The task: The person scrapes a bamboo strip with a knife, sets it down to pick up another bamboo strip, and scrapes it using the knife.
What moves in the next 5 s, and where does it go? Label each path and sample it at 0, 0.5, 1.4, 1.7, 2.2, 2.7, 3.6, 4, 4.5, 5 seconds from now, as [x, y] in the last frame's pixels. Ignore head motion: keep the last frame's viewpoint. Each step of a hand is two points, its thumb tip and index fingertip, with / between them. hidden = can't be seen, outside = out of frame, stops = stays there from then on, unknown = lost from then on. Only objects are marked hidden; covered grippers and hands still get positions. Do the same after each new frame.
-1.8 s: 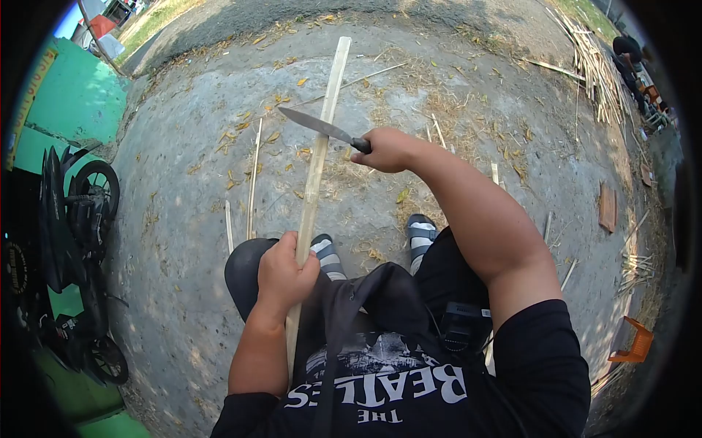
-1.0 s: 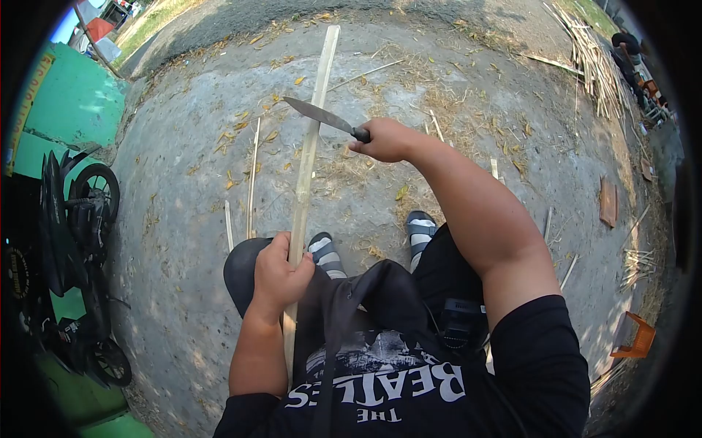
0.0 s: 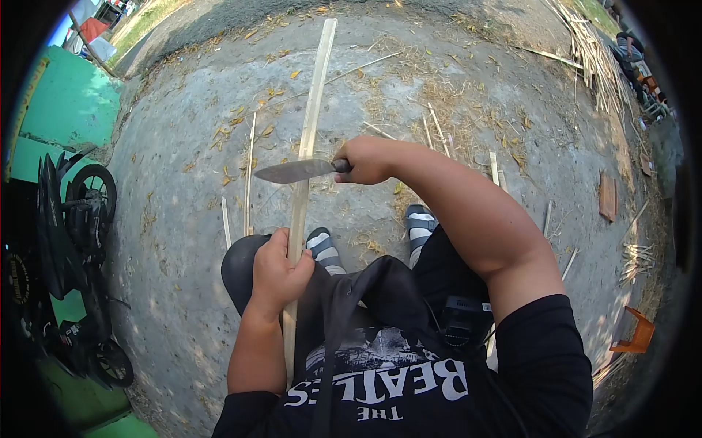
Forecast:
knife with black handle: [303, 170] [294, 193] [292, 160] [292, 177] [307, 144] [299, 174] [298, 185] [300, 168] [355, 72] [464, 21]
pale bamboo strip: [299, 193] [300, 194] [308, 200] [306, 197] [301, 196] [303, 197] [306, 196] [309, 196] [279, 199] [163, 270]
left hand: [306, 251]/[297, 245] [306, 252]/[297, 241] [311, 252]/[301, 241] [308, 251]/[299, 241] [303, 248]/[296, 239] [307, 248]/[298, 239] [307, 249]/[299, 239] [309, 250]/[302, 238] [281, 240]/[280, 237] [175, 280]/[161, 273]
right hand: [339, 183]/[345, 175] [334, 194]/[345, 186] [334, 171]/[347, 164] [337, 178]/[347, 170] [345, 162]/[356, 159] [343, 181]/[351, 173] [341, 186]/[346, 175] [344, 173]/[350, 164] [359, 111]/[373, 118] [428, 46]/[428, 62]

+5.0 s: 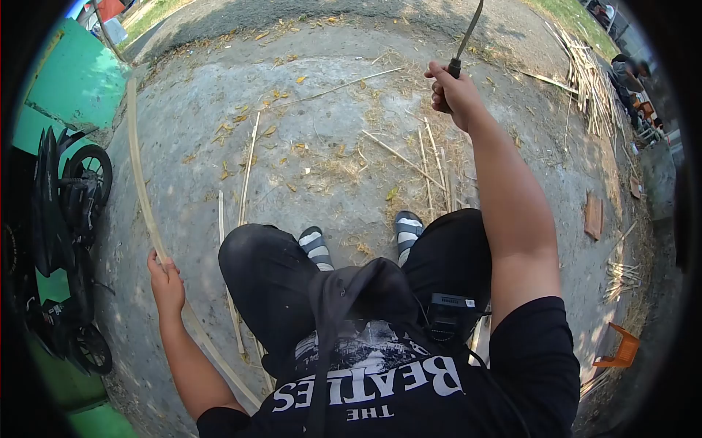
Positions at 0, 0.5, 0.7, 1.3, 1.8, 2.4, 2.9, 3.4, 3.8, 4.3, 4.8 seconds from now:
knife with black handle: [464, 44] [503, 251] hidden hidden hidden [545, 175] [373, 113] [259, 143] [259, 214] [278, 208] [277, 203]
pale bamboo strip: [159, 250] [216, 297] stops
bamboo strip with dark outer skin: hidden hidden hidden hidden [488, 276] [527, 212] [416, 164] [321, 163] [268, 163] [297, 162] [297, 169]
left hand: [172, 260]/[157, 253] [242, 331]/[239, 331] [234, 334]/[232, 336] [236, 328]/[233, 327] [249, 327]/[245, 324] [234, 313]/[231, 310] [218, 232]/[181, 207] [228, 285]/[219, 290] [243, 317]/[247, 327] [253, 316]/[252, 327] [253, 316]/[250, 325]
right hand: [430, 64]/[429, 78] [485, 270]/[486, 276] [481, 297]/[485, 299] [467, 299]/[471, 300] [491, 266]/[492, 268] [524, 194]/[525, 194] [417, 165]/[413, 151] [312, 140]/[325, 127] [306, 221]/[316, 207] [320, 212]/[327, 202] [318, 214]/[323, 208]

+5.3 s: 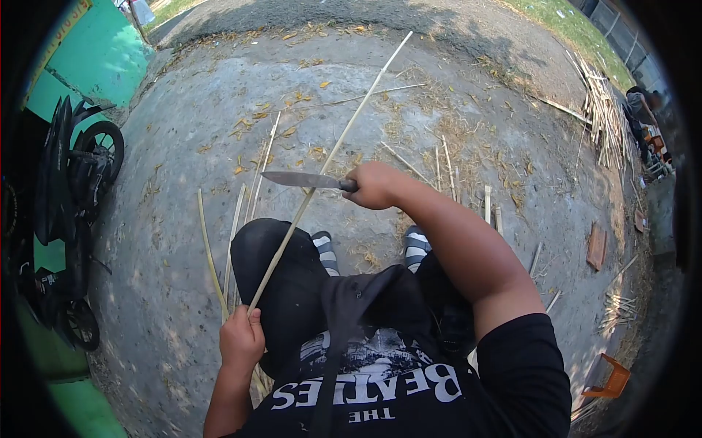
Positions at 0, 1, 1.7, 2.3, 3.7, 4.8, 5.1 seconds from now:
knife with black handle: [309, 181] [300, 186] [309, 154] [300, 185] [317, 151] [305, 177] [305, 183]
bamboo strip with dark outer skin: [321, 173] [323, 163] [310, 164] [327, 171] [314, 162] [312, 169] [313, 169]
right hand: [350, 198]/[354, 195] [342, 200]/[350, 186] [338, 177]/[354, 174] [333, 195]/[348, 190] [345, 175]/[362, 170] [334, 193]/[349, 191] [335, 192]/[350, 192]

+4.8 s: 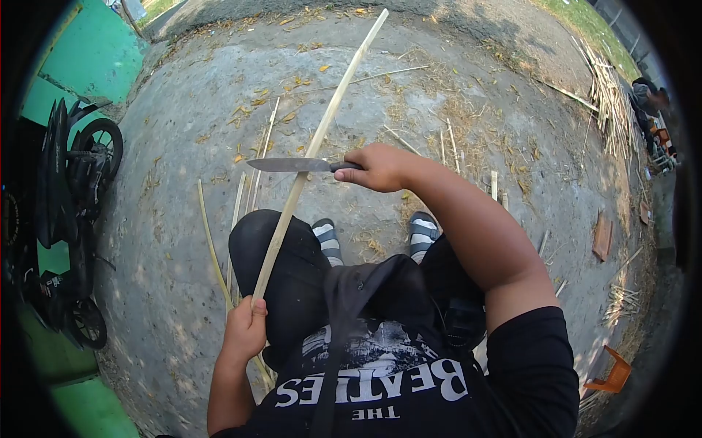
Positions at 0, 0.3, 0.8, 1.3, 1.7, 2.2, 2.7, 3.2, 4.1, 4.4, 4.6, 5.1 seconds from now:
knife with black handle: [303, 165] [302, 172] [307, 157] [298, 182] [307, 163] [308, 169] [294, 191] [319, 148] [301, 166] [302, 170] [308, 163] [298, 185]
bamboo strip with dark outer skin: [310, 157] [312, 156] [311, 157] [313, 155] [313, 156] [318, 158] stops
right hand: [334, 181]/[350, 178] [334, 181]/[351, 179] [336, 175]/[355, 173] [333, 191]/[352, 186] [340, 175]/[357, 175] [339, 183]/[356, 179] [332, 194]/[350, 189] [346, 165]/[362, 168] [332, 181]/[347, 179] [334, 181]/[351, 180] [338, 175]/[355, 176] [331, 196]/[349, 190]

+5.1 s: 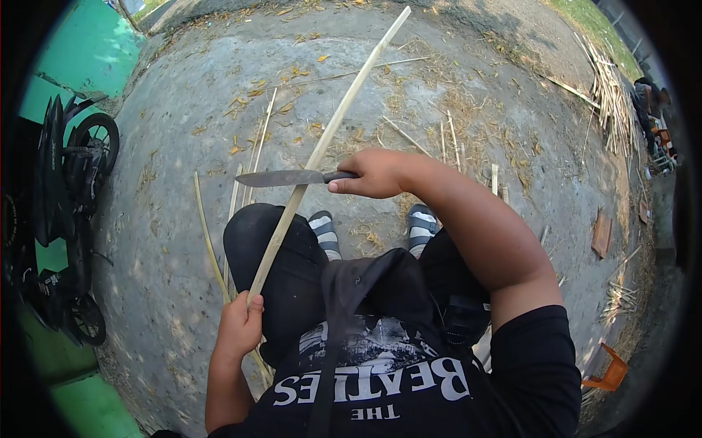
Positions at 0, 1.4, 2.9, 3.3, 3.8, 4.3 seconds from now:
knife with black handle: [294, 177] [315, 139] [294, 183] [295, 183] [295, 170] [287, 178]
right hand: [329, 189]/[347, 182] [340, 160]/[357, 164] [327, 186]/[345, 183] [328, 193]/[348, 187] [327, 182]/[348, 180] [323, 186]/[341, 180]

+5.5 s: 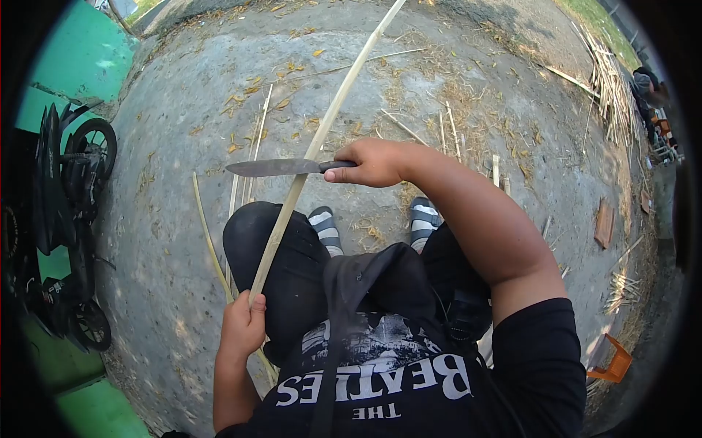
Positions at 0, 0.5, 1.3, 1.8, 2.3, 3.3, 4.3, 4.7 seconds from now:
knife with black handle: [288, 166] [298, 146] [291, 170] [310, 125] [323, 119] [289, 177] [340, 97] [317, 110]
bamboo strip with dark outer skin: [315, 147] [312, 146] [328, 151] [326, 155] [323, 150] [326, 142] stops
right hand: [325, 172]/[347, 170] [334, 158]/[351, 166] [329, 178]/[345, 166] [341, 140]/[353, 138] [349, 140]/[366, 142] [328, 178]/[346, 176] [366, 118]/[380, 130] [350, 128]/[363, 134]

